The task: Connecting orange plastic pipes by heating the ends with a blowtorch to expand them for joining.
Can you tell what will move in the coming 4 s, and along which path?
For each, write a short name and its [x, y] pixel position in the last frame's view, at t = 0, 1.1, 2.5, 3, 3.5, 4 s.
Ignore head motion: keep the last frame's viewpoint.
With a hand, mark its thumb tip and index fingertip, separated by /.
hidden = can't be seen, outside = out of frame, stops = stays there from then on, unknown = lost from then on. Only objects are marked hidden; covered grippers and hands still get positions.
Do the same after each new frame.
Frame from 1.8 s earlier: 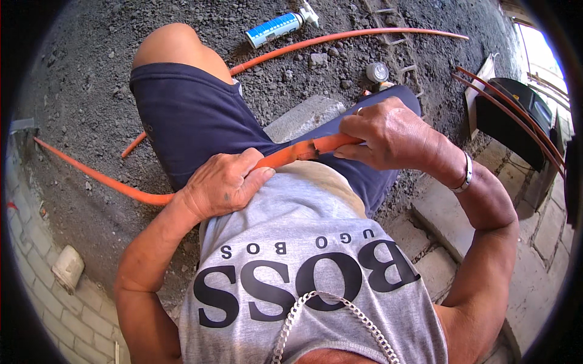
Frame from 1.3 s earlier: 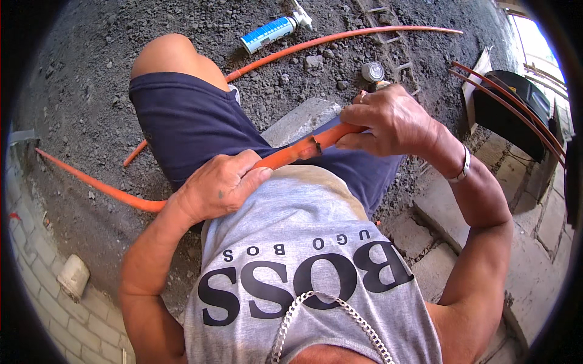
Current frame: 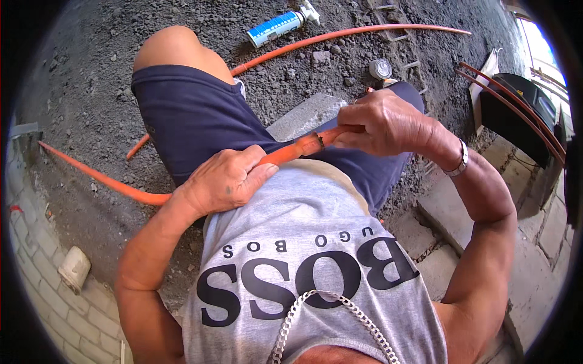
long bent orange pipe with scorched end: [157, 199] [153, 198] [166, 202] [168, 198] stops
short orange pipe piece: [344, 130] [355, 142] [348, 155] [345, 150] [347, 147] [347, 144]
left hand: [273, 170]/[256, 168] [287, 172]/[301, 149] [270, 188]/[256, 171] [270, 181]/[260, 167] [273, 180]/[260, 169] [273, 175]/[261, 167]
right hand: [338, 143]/[353, 127] [362, 155]/[368, 141] [351, 161]/[341, 153] [357, 158]/[339, 136] [353, 160]/[343, 139] [352, 154]/[344, 130]

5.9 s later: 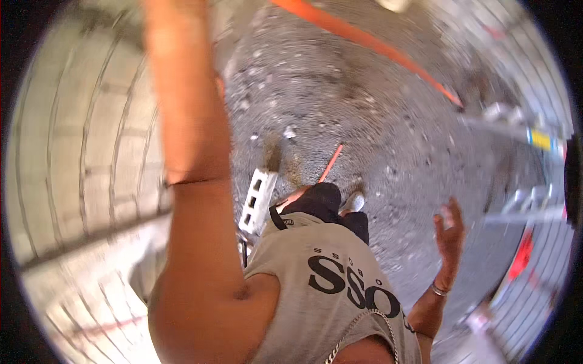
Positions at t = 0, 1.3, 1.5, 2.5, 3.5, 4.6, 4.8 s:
long bent orange pipe with scorched end: [355, 35] [210, 125] [207, 132] [189, 168] [196, 175] stops
short orange pipe piece: hidden [177, 178] [178, 178] [162, 179] [172, 186] [176, 190] [177, 187]
left hand: outside [168, 156]/[175, 152] [170, 160]/[176, 156] [154, 182]/[161, 181] [164, 185]/[171, 187] stops
right hand: [432, 224]/[446, 208] [235, 112]/[239, 106] [232, 118]/[234, 114] [187, 171]/[194, 171] [192, 177]/[202, 176] stops

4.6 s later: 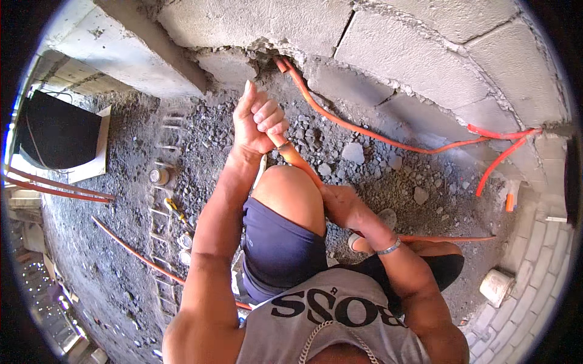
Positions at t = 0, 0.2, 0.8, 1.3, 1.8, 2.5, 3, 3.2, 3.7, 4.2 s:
long bent orange pipe with scorched end: [317, 181] [318, 177] [302, 170] [294, 169] [373, 188] [370, 158] [367, 151] [367, 150] [364, 147] [379, 153]
short orange pipe piece: [270, 130] [276, 125] [264, 121] [262, 120] [243, 160] stops
left hand: [246, 81]/[251, 110] [258, 78]/[260, 106] [251, 90]/[255, 104] [250, 80]/[253, 100] [232, 134]/[220, 132] [293, 87]/[290, 86] [293, 82]/[288, 80] [293, 81]/[289, 80] [296, 89]/[301, 94] [298, 89]/[308, 97]
right hand: [318, 187]/[320, 200] [318, 182]/[318, 194] [296, 173]/[302, 181] [293, 171]/[296, 188] [305, 139]/[306, 148] [304, 108]/[309, 122] [303, 102]/[309, 119] [303, 101]/[309, 117] [303, 102]/[310, 115] [328, 140]/[330, 148]

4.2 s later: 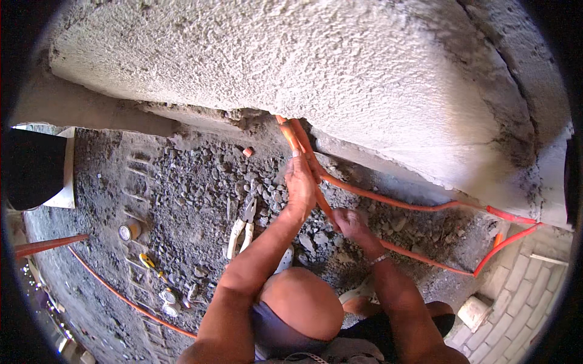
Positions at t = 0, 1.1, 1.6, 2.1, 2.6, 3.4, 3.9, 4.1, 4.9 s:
long bent orange pipe with scorched end: [386, 245] [373, 239] [372, 236] [365, 238] [364, 228] [340, 244] [346, 245] [352, 243] [369, 223]
left hand: [294, 149]/[307, 159] [311, 161]/[313, 176] [311, 158]/[311, 174] [301, 153]/[304, 166] [281, 166]/[277, 151] [281, 188]/[284, 175] [291, 178]/[294, 176] [280, 141]/[284, 139] [258, 110]/[281, 114]
right hand: [326, 211]/[326, 218] [321, 211]/[327, 216] [320, 207]/[328, 213] [312, 212]/[319, 211] [385, 246]/[389, 243] [367, 270]/[372, 268] [372, 269]/[378, 266] [378, 266]/[384, 264] [416, 244]/[419, 237]

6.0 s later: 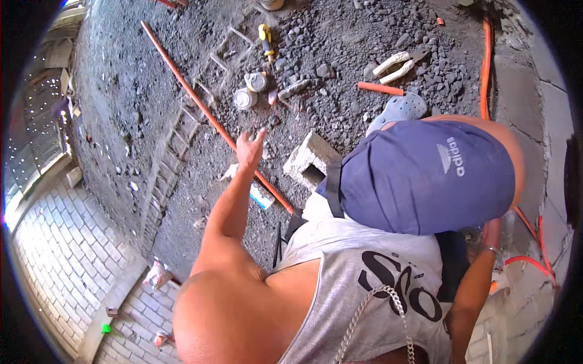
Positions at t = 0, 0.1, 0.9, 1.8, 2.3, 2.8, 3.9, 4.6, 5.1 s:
blowtorch with blue and white canister: [259, 193] [259, 193] [245, 178] [499, 284] [494, 272] [488, 264] [517, 193] [511, 193] [506, 194]
left hand: [262, 129]/[248, 129] [266, 138]/[253, 142] [251, 164]/[249, 167] [497, 207]/[518, 173] [472, 238]/[490, 213] [467, 251]/[501, 222] [449, 167]/[448, 163] [430, 141]/[429, 142] [455, 165]/[448, 166]
right hand: [484, 197]/[487, 190] [493, 203]/[496, 196] [525, 194]/[525, 192] [525, 239]/[517, 237] [492, 250]/[494, 248] [491, 241]/[514, 227] [510, 157]/[504, 150] [504, 153]/[504, 140] [502, 160]/[498, 154]

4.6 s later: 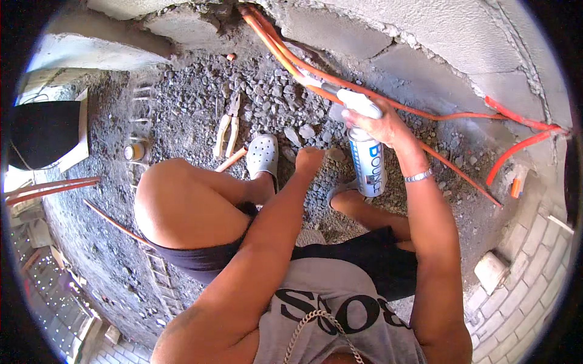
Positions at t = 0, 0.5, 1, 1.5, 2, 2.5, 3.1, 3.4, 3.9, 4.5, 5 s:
long bent orange pipe with scorched end: [426, 148] [426, 148] [426, 148] [426, 148] [426, 148] [426, 148] [426, 148] [426, 148] [426, 148] [426, 148] [364, 112]
blowtorch with blue and white canister: [365, 153] [371, 157] [347, 160] [368, 156] [333, 128] [352, 144] [379, 174] [348, 155] [345, 143] [378, 161] [414, 140]
left hand: [320, 154]/[321, 154] [351, 155]/[347, 160] [318, 200]/[320, 209] [341, 231]/[327, 219] [306, 229]/[293, 215] [296, 246]/[292, 239] [319, 252]/[314, 241] [317, 246]/[314, 234] [317, 245]/[314, 234] [319, 216]/[315, 207] [372, 124]/[373, 121]
right hand: [344, 115]/[341, 101] [349, 124]/[350, 118] [326, 123]/[325, 108] [356, 119]/[349, 110] [313, 86]/[314, 75] [332, 100]/[330, 91] [367, 137]/[365, 132] [341, 115]/[336, 109] [331, 102]/[330, 93] [369, 124]/[365, 111] [394, 121]/[389, 114]

